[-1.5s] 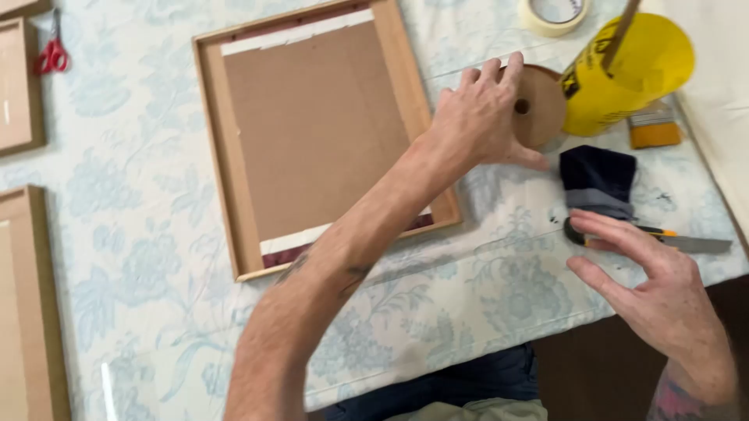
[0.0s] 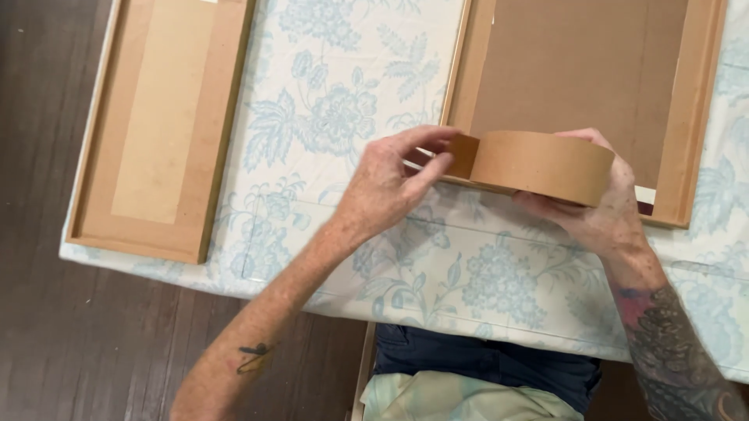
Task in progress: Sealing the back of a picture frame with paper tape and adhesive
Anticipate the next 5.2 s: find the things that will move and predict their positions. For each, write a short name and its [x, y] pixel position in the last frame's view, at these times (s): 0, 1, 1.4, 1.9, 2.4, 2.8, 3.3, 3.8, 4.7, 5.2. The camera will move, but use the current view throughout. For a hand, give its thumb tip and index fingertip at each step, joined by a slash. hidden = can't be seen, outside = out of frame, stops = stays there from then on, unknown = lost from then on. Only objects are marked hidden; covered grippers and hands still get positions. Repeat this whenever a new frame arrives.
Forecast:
brown paper tape roll: [545, 167] [560, 166] [561, 167] [559, 167] [572, 173] outside outside outside outside outside
left hand: [447, 158]/[457, 135] [432, 166]/[429, 165] [434, 162]/[425, 165] [430, 171]/[430, 167] [430, 173]/[433, 170] [435, 181]/[440, 175] [424, 180]/[427, 181] [423, 183]/[427, 182] [423, 182]/[425, 183] [431, 184]/[432, 182]
right hand: [521, 200]/[555, 146] [534, 203]/[570, 144] [534, 206]/[569, 147] [532, 201]/[566, 148] [552, 209]/[575, 147] [737, 256]/outside outside outside outside [746, 259]/outside

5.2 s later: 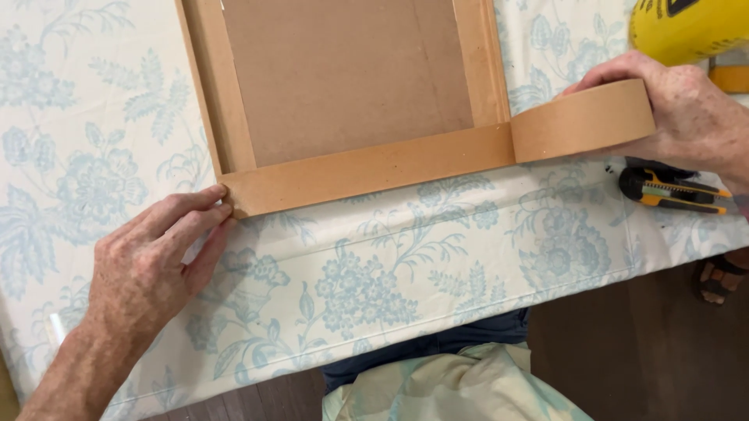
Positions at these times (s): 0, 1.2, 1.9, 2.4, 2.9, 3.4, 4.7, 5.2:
brown paper tape roll: [582, 120] [619, 114] [716, 101] [638, 110] [649, 82] stops
left hand: [227, 215]/[223, 214] [443, 169]/[443, 125] [560, 184]/[543, 199] [664, 368]/[657, 348] [742, 255]/[726, 246] outside [725, 135]/[716, 107] [727, 141]/[710, 114]
right hand: [590, 155]/[586, 86] [592, 159]/[597, 57] [686, 104]/outside [636, 101]/[657, 27] outside outside/[743, 129] [729, 126]/[722, 120] [730, 128]/[724, 123]

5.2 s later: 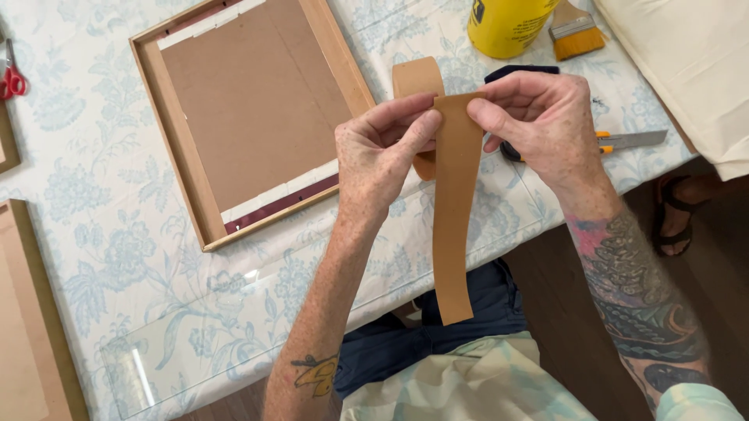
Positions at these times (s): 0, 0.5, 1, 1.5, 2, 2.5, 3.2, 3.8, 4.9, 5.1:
black and orange utility knife: [600, 143] [600, 143] [600, 143] [600, 143] [600, 143] [600, 143] [600, 143] [600, 143] [687, 120] [667, 117]
left hand: [437, 115]/[437, 101] [438, 123]/[439, 112] [427, 139]/[426, 125] [432, 142]/[433, 130] [433, 156]/[430, 130] [445, 130]/[442, 137] [428, 154]/[436, 136] [468, 167]/[464, 168] [412, 141]/[422, 145] [411, 139]/[418, 145]
right hand: [469, 104]/[470, 102] [474, 113]/[464, 92] [534, 105]/[526, 106] [530, 115]/[522, 118] [467, 136]/[468, 134] [462, 144]/[461, 133] [465, 150]/[469, 143] [471, 159]/[471, 163] [648, 140]/[670, 101] [632, 121]/[626, 118]

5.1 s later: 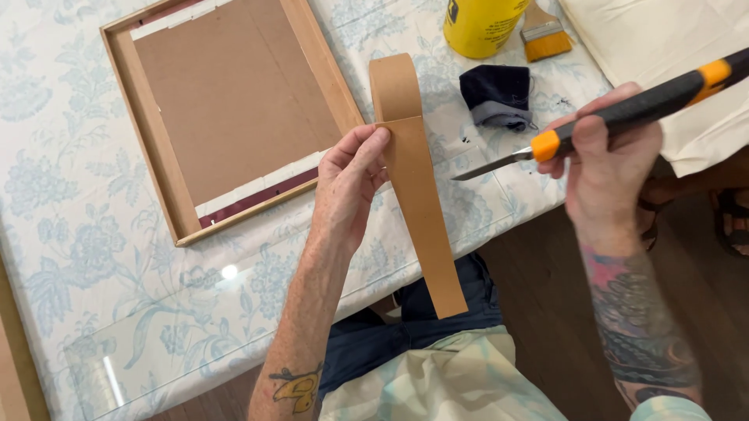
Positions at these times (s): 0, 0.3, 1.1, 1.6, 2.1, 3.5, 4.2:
cut strip of brown paper tape: hidden hidden hidden [433, 236] [372, 142] [300, 270] [304, 281]
black and orange utility knife: [620, 115] [583, 117] [559, 87] [562, 93] [584, 140] [557, 155] [557, 155]
left hand: [381, 133]/[389, 139] [385, 133]/[396, 138] [439, 152]/[427, 136] [445, 161]/[435, 141] [380, 34]/[387, 34] [185, 300]/[128, 284] [503, 37]/outside
right hand: [587, 117]/[583, 115] [551, 115]/[549, 116] [542, 84]/[525, 90] [545, 88]/[527, 92] [559, 129]/[572, 116] [441, 36]/[472, 18] outside

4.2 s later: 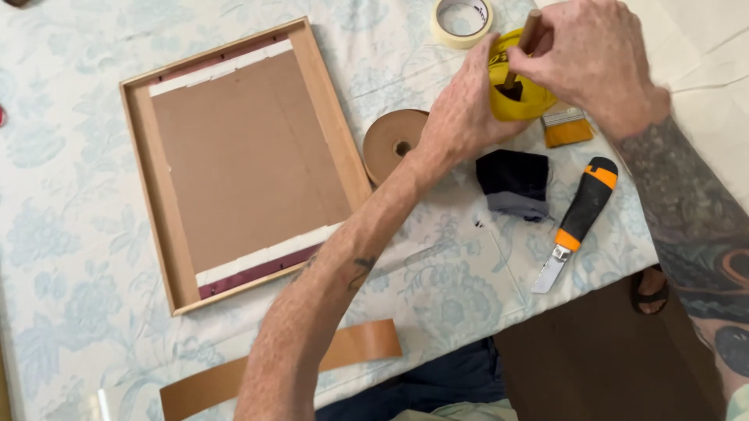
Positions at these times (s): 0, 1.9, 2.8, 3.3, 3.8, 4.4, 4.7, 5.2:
cut strip of brown paper tape: [307, 357] [298, 357] [302, 355] [289, 352] [296, 351] [298, 352] [318, 343] [294, 354]
black foam brush with wooden handle: [520, 56] [438, 247] outside [361, 352] outside [431, 323] outside [463, 321]
left hand: [530, 121]/[494, 32] [178, 394]/[169, 377] [185, 409]/[180, 408] [202, 400]/[190, 398] [183, 412]/[185, 406] [185, 411]/[185, 405] [190, 411]/[191, 402] [192, 414]/[192, 408]
right hand: [512, 50]/[535, 54] [463, 248]/[457, 226] [211, 412]/[205, 405] [366, 351]/[361, 339] [235, 413]/[227, 398] [416, 319]/[417, 317] outside/[204, 418] [454, 321]/[450, 313]

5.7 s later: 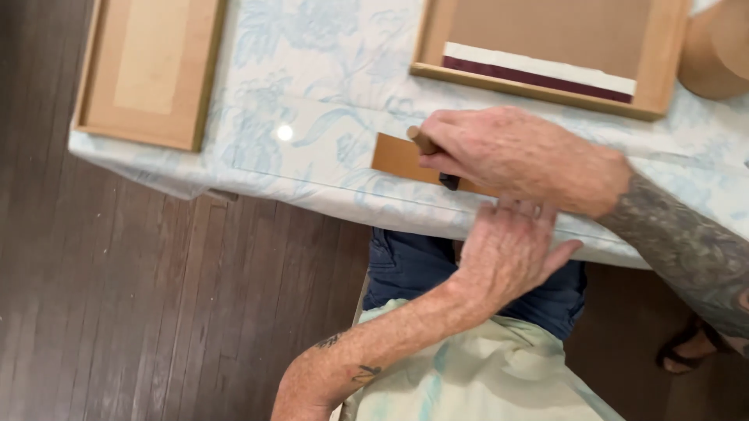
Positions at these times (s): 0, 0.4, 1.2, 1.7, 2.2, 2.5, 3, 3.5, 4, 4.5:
brown paper tape roll: [719, 49] [719, 49] [719, 49] [719, 49] [719, 49] [739, 50] outside outside stops
cut strip of brown paper tape: [480, 182] [477, 178] [493, 180] [514, 188] [514, 182] [519, 174] [526, 169] [546, 149] [527, 128] [587, 90]
black foam brush with wooden handle: [434, 157] [360, 120] hidden hidden hidden hidden hidden hidden hidden hidden
left hand: [577, 243]/[538, 215] [574, 243]/[532, 215] [542, 241]/[539, 196] [538, 201]/[558, 182] [539, 193]/[561, 171] [548, 188]/[568, 165] [551, 176]/[569, 143] [556, 164]/[564, 124] [458, 169]/[443, 107] [396, 132]/[399, 82]
right hand: [424, 168]/[435, 153] [350, 140]/[354, 118] unknown

